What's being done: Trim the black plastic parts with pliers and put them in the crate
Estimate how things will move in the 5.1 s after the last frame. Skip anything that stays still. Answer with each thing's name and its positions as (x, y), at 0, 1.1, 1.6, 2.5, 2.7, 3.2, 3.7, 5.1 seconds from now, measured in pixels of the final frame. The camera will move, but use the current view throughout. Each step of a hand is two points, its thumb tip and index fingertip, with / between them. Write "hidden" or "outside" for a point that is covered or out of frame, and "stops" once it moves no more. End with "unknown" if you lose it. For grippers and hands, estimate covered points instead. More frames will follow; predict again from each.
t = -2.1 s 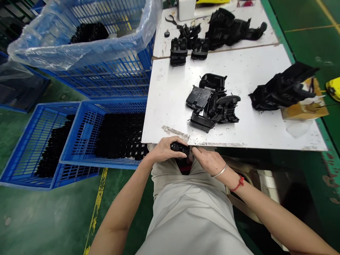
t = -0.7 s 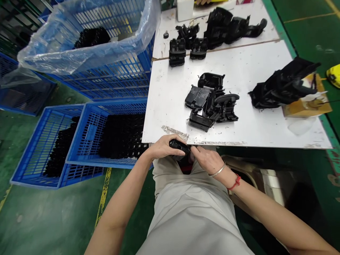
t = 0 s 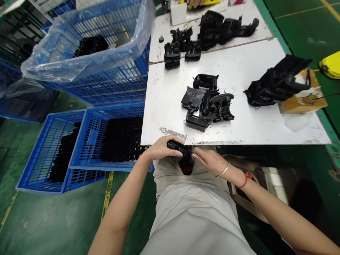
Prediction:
black plastic molded part: (177, 147) (177, 147) (176, 148) (177, 157) (177, 167) (180, 178) (165, 156) (195, 32)
red-handled cutting tool: (192, 152) (189, 151) (188, 151) (194, 157) (193, 163) (194, 167) (196, 167) hidden
left hand: (183, 154)/(183, 145) (182, 154)/(183, 145) (182, 155)/(183, 146) (184, 166)/(182, 152) (185, 177)/(183, 161) (177, 184)/(187, 172) (149, 167)/(165, 160) (192, 55)/(200, 37)
right hand: (193, 155)/(194, 159) (189, 153)/(191, 158) (188, 154)/(191, 158) (187, 161)/(189, 160) (187, 169)/(191, 167) (191, 175)/(193, 172) (186, 167)/(183, 166) unknown

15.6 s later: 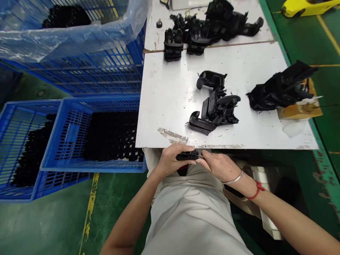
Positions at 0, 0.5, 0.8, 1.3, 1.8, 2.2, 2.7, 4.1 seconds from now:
red-handled cutting tool: (200, 155) (200, 156) (202, 157) (201, 157) (201, 158) (202, 158) (205, 161) (204, 158)
right hand: (198, 160)/(203, 160) (196, 160)/(203, 160) (198, 160)/(204, 159) (198, 159)/(205, 159) (197, 161)/(201, 161) (201, 159)/(206, 163) (206, 162)/(210, 166) (204, 160)/(206, 163)

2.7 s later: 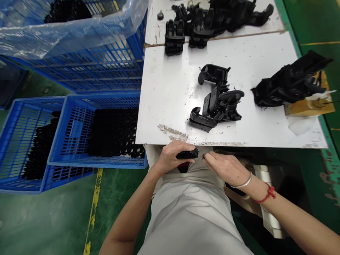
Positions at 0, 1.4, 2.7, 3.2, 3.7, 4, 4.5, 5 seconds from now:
black plastic molded part: (187, 154) (186, 153) (188, 167) (184, 151) stops
red-handled cutting tool: (205, 158) (204, 155) (203, 160) (203, 154) (198, 152) (197, 152) (194, 149) (195, 149)
left hand: (195, 162)/(194, 150) (195, 162)/(192, 147) (197, 179)/(197, 151) (193, 160)/(191, 148) stops
right hand: (205, 159)/(210, 164) (204, 157)/(206, 161) (193, 161)/(195, 161) (204, 158)/(201, 156) (206, 153)/(200, 152) (208, 153)/(200, 152) (204, 154)/(198, 154) (204, 154)/(198, 154)

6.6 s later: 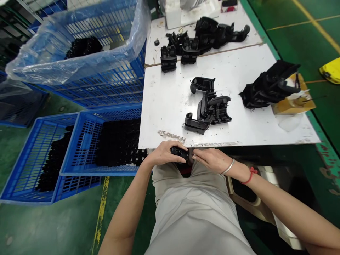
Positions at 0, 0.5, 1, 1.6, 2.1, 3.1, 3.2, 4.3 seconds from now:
black plastic molded part: (180, 152) (179, 152) (180, 151) (181, 153) (183, 173) (172, 151) (165, 104) (178, 27)
red-handled cutting tool: (193, 155) (193, 155) (192, 154) (204, 159) (205, 166) (204, 165) (217, 152) (224, 139)
left hand: (187, 161)/(187, 151) (187, 161)/(187, 151) (187, 160)/(186, 150) (188, 162)/(187, 149) (189, 181)/(183, 146) (174, 166)/(182, 156) (165, 126)/(172, 117) (196, 59)/(200, 50)
right hand: (193, 157)/(198, 160) (193, 157)/(197, 160) (191, 157)/(197, 161) (198, 160)/(198, 161) (198, 168)/(194, 166) (194, 165)/(185, 156) (208, 151)/(200, 145) (217, 135)/(211, 135)

